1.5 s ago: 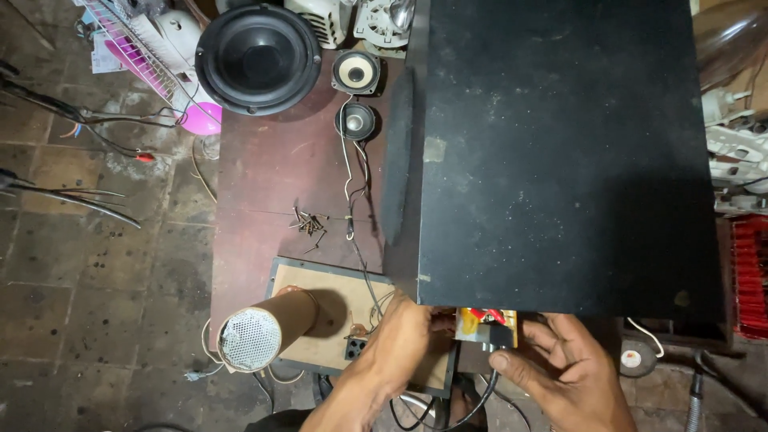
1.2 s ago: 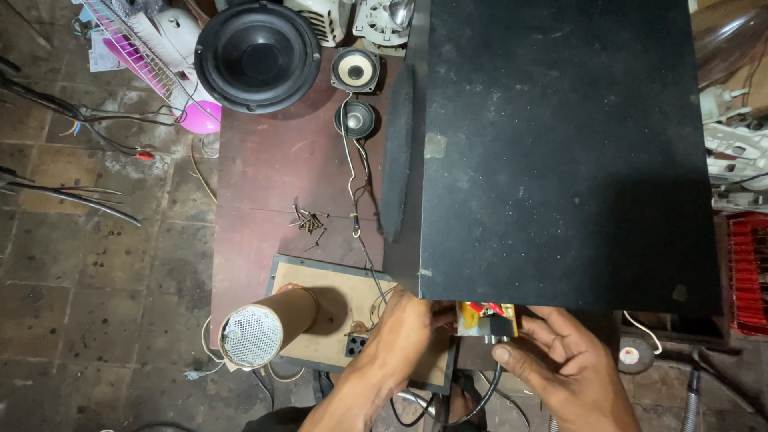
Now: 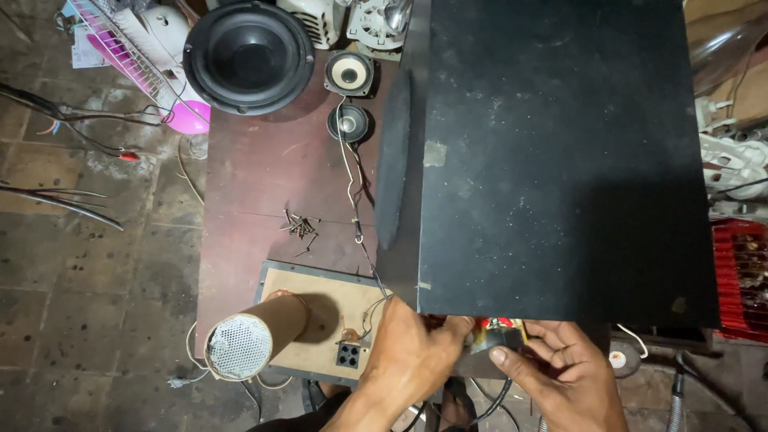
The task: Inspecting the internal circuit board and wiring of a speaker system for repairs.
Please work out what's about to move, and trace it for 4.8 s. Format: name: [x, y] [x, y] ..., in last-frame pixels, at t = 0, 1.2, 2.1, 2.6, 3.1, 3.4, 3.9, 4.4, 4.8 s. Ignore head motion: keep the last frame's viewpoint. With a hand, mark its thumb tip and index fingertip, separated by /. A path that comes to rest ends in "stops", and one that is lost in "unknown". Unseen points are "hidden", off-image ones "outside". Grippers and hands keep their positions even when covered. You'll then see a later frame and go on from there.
left hand: [459, 320]/[457, 342] [459, 326]/[457, 345] [453, 331]/[446, 349] [455, 330]/[448, 338] [448, 335]/[456, 338] [449, 333]/[462, 328] [482, 327]/[477, 327] [474, 334]/[481, 323] [440, 324]/[455, 318]

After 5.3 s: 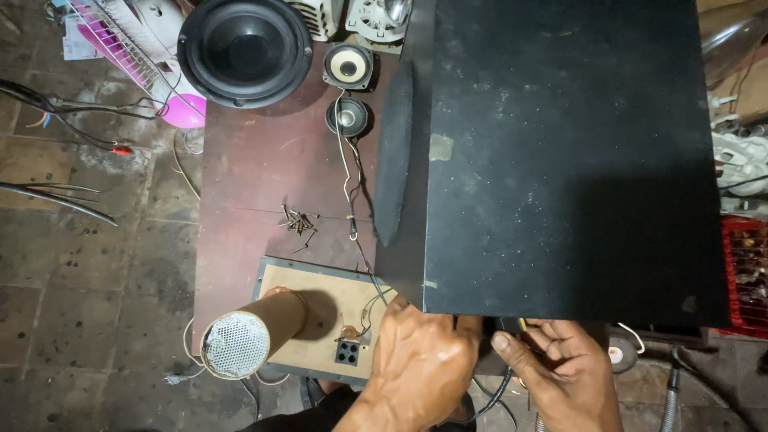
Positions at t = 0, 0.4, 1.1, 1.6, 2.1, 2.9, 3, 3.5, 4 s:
yellow circuit board with wires: [506, 325] [507, 324] [487, 322] [485, 321] [486, 317] [486, 334] [486, 334] [492, 323] [492, 308]
left hand: [461, 328]/[463, 336] [472, 328]/[471, 336] [427, 325]/[416, 321] [439, 338]/[430, 364] [419, 349]/[425, 307] [361, 302]/[340, 361] [352, 307]/[327, 374] [443, 334]/[442, 336] [474, 323]/[483, 330]
right hand: [499, 340]/[507, 314] [501, 340]/[506, 315] [497, 333]/[513, 322] [498, 337]/[509, 320] [507, 343]/[511, 305] [630, 322]/[620, 316] [641, 328]/[612, 327] [508, 362]/[504, 354] [504, 354]/[499, 354]

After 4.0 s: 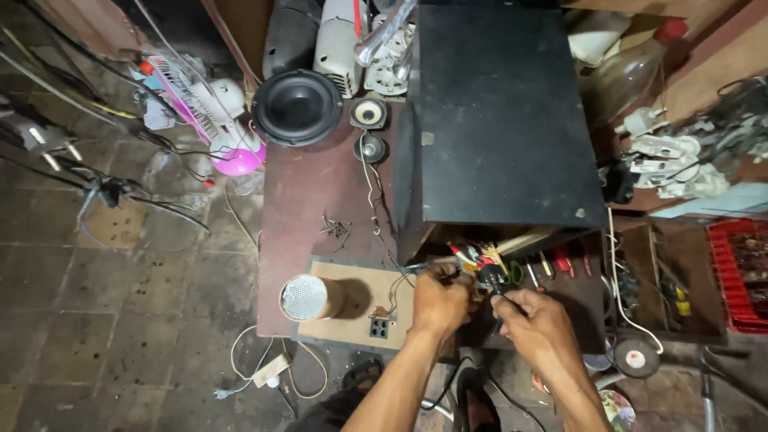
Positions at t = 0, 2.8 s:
black power cord with plug: [492, 334] [449, 428]
left hand: [469, 276]/[476, 279] outside/[441, 431]
right hand: [496, 300]/[495, 306] outside/[445, 423]

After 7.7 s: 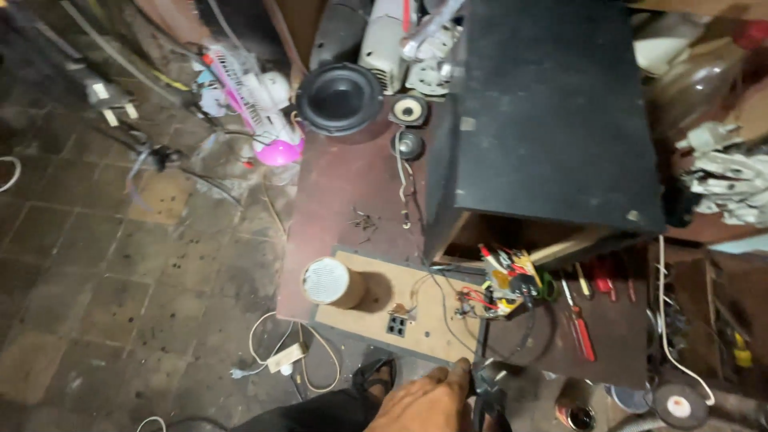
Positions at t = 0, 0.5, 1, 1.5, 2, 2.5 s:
black power cord with plug: [488, 377] [414, 379] [439, 389] [414, 389] [370, 414] [421, 388]
left hand: [492, 412]/[463, 368] [379, 397]/[380, 380] [411, 404]/[410, 399] [405, 413]/[394, 402] [327, 424]/[338, 405] [370, 389]/[364, 390]

